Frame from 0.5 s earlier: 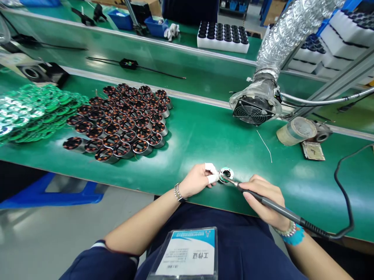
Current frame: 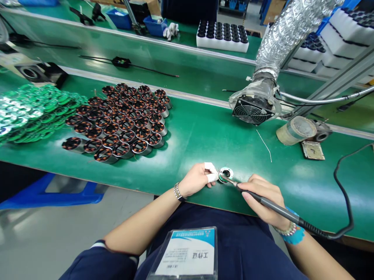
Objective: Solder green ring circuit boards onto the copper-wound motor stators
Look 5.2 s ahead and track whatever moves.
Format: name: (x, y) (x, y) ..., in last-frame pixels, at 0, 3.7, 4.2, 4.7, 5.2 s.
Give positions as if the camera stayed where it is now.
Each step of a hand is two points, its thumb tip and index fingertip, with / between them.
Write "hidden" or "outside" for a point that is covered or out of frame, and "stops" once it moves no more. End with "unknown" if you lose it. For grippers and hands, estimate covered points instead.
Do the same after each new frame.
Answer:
soldering iron: (264, 201) hidden (350, 154) (338, 151) (338, 151)
motor stator with green ring board: (226, 176) (175, 73) stops
stack of green ring circuit boards: hidden hidden (219, 175) (228, 178) (225, 170)

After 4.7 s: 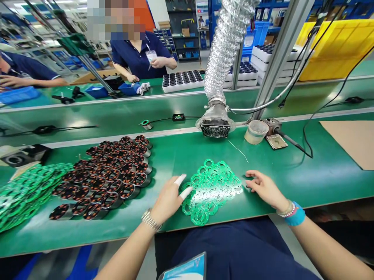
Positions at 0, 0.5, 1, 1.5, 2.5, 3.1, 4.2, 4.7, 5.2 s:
stack of green ring circuit boards: (210, 191) (206, 184) (197, 187) (172, 179) (179, 168) (175, 170) hidden (177, 169) (173, 168)
green ring circuit board panel: hidden hidden hidden (200, 193) (200, 193) (200, 193) (200, 193) (200, 193) (213, 188)
left hand: (192, 191)/(189, 180) (191, 182)/(186, 172) (175, 184)/(173, 178) (163, 184)/(161, 183) (170, 176)/(167, 170) (163, 179)/(163, 172) unknown
right hand: (246, 181)/(245, 174) (237, 184)/(236, 174) (239, 177)/(236, 174) (258, 169)/(260, 163) (222, 180)/(224, 181) (229, 177)/(232, 174) (244, 163)/(247, 160) (186, 199)/(192, 200) (228, 180)/(229, 170)

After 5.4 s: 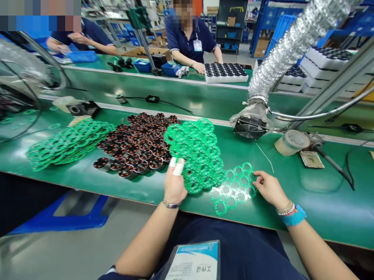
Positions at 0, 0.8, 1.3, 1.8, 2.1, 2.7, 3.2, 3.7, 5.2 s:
stack of green ring circuit boards: (196, 154) (185, 163) (203, 172) (215, 180) (215, 179) (213, 178) (224, 188) (242, 186) (242, 170)
green ring circuit board panel: (235, 187) (242, 195) (263, 182) (242, 184) (240, 181) (273, 162) hidden hidden hidden
left hand: (181, 159)/(177, 153) (172, 161)/(168, 155) (189, 170)/(188, 158) (202, 172)/(203, 162) (201, 172)/(201, 162) (203, 174)/(202, 160) (210, 176)/(211, 165) (200, 164)/(193, 149) (241, 175)/(243, 168)
right hand: (255, 183)/(253, 177) (251, 215)/(238, 210) (288, 204)/(274, 197) (265, 203)/(252, 198) (256, 192)/(254, 178) (309, 139)/(305, 145) (230, 156)/(231, 151) (243, 151)/(248, 143) (249, 173)/(246, 168)

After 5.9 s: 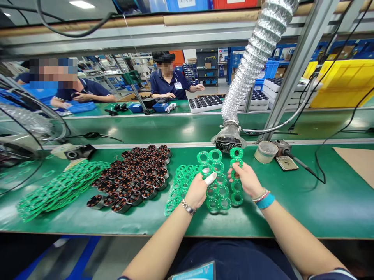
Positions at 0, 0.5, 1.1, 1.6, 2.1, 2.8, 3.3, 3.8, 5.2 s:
stack of green ring circuit boards: (216, 181) (221, 186) (218, 176) (222, 182) (232, 175) (231, 184) (232, 182) (225, 176) (226, 178)
solder wire: (248, 167) (248, 167) (248, 167) (248, 167) (249, 165) (260, 168) stops
left hand: (219, 173)/(219, 171) (218, 175)/(220, 178) (219, 174)/(221, 176) (220, 175)/(224, 174) (231, 184)/(228, 180) (222, 192)/(220, 179) (224, 186)/(222, 181) (220, 183)/(219, 179) (221, 182)/(221, 177)
right hand: (231, 164)/(229, 169) (219, 179)/(215, 178) (220, 178)/(218, 176) (219, 177)/(221, 167) (255, 168)/(253, 170) (241, 186)/(239, 180) (242, 182)/(241, 179) (239, 166)/(237, 162) (227, 178)/(227, 179)

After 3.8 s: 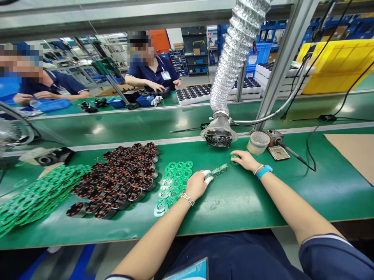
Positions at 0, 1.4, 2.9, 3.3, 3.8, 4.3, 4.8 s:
stack of green ring circuit boards: (217, 171) (218, 173) (220, 168) (229, 164) stops
fume extractor fan with foil duct: (219, 134) (219, 134) (219, 134) (219, 134) (216, 127) (220, 124) (221, 124)
left hand: (212, 178)/(211, 174) (213, 177)/(213, 172) (218, 169)/(218, 164) (222, 160)/(217, 149) (211, 133)/(204, 126) (217, 126)/(209, 121) (201, 137)/(192, 122)
right hand: (231, 160)/(229, 156) (219, 172)/(220, 173) (223, 170)/(223, 170) (232, 159)/(234, 147) (223, 138)/(230, 131) (228, 132)/(234, 125) (229, 136)/(238, 121)

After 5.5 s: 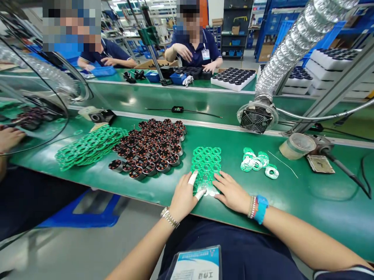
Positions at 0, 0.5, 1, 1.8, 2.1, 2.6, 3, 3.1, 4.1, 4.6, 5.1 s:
soldering iron: (334, 159) (334, 159) (337, 157) (357, 190) (259, 191) (259, 213) (260, 214) (254, 212) (246, 209) (236, 209) (235, 209)
green ring circuit board panel: (206, 170) (216, 184) stops
solder wire: (283, 163) (283, 163) (283, 163) (277, 161) (231, 184) (210, 191) (208, 189) (205, 189) (201, 187) (193, 191) (192, 190)
left hand: (202, 188)/(198, 170) (205, 201)/(206, 185) (251, 174)/(250, 173) (258, 156)/(258, 159) (220, 183)/(222, 183) (200, 193)/(201, 193) (198, 193)/(198, 191) (194, 192)/(195, 191) (191, 190)/(191, 189) (185, 193)/(186, 193) (184, 193)/(185, 192)
right hand: (216, 197)/(212, 184) (288, 180)/(289, 166) (356, 151)/(337, 153) (327, 175)/(331, 168) (248, 189)/(245, 187) (247, 208)/(241, 200) (245, 207)/(238, 200) (241, 206)/(234, 199) (233, 203)/(225, 197) (223, 205)/(215, 199) (222, 205)/(213, 199)

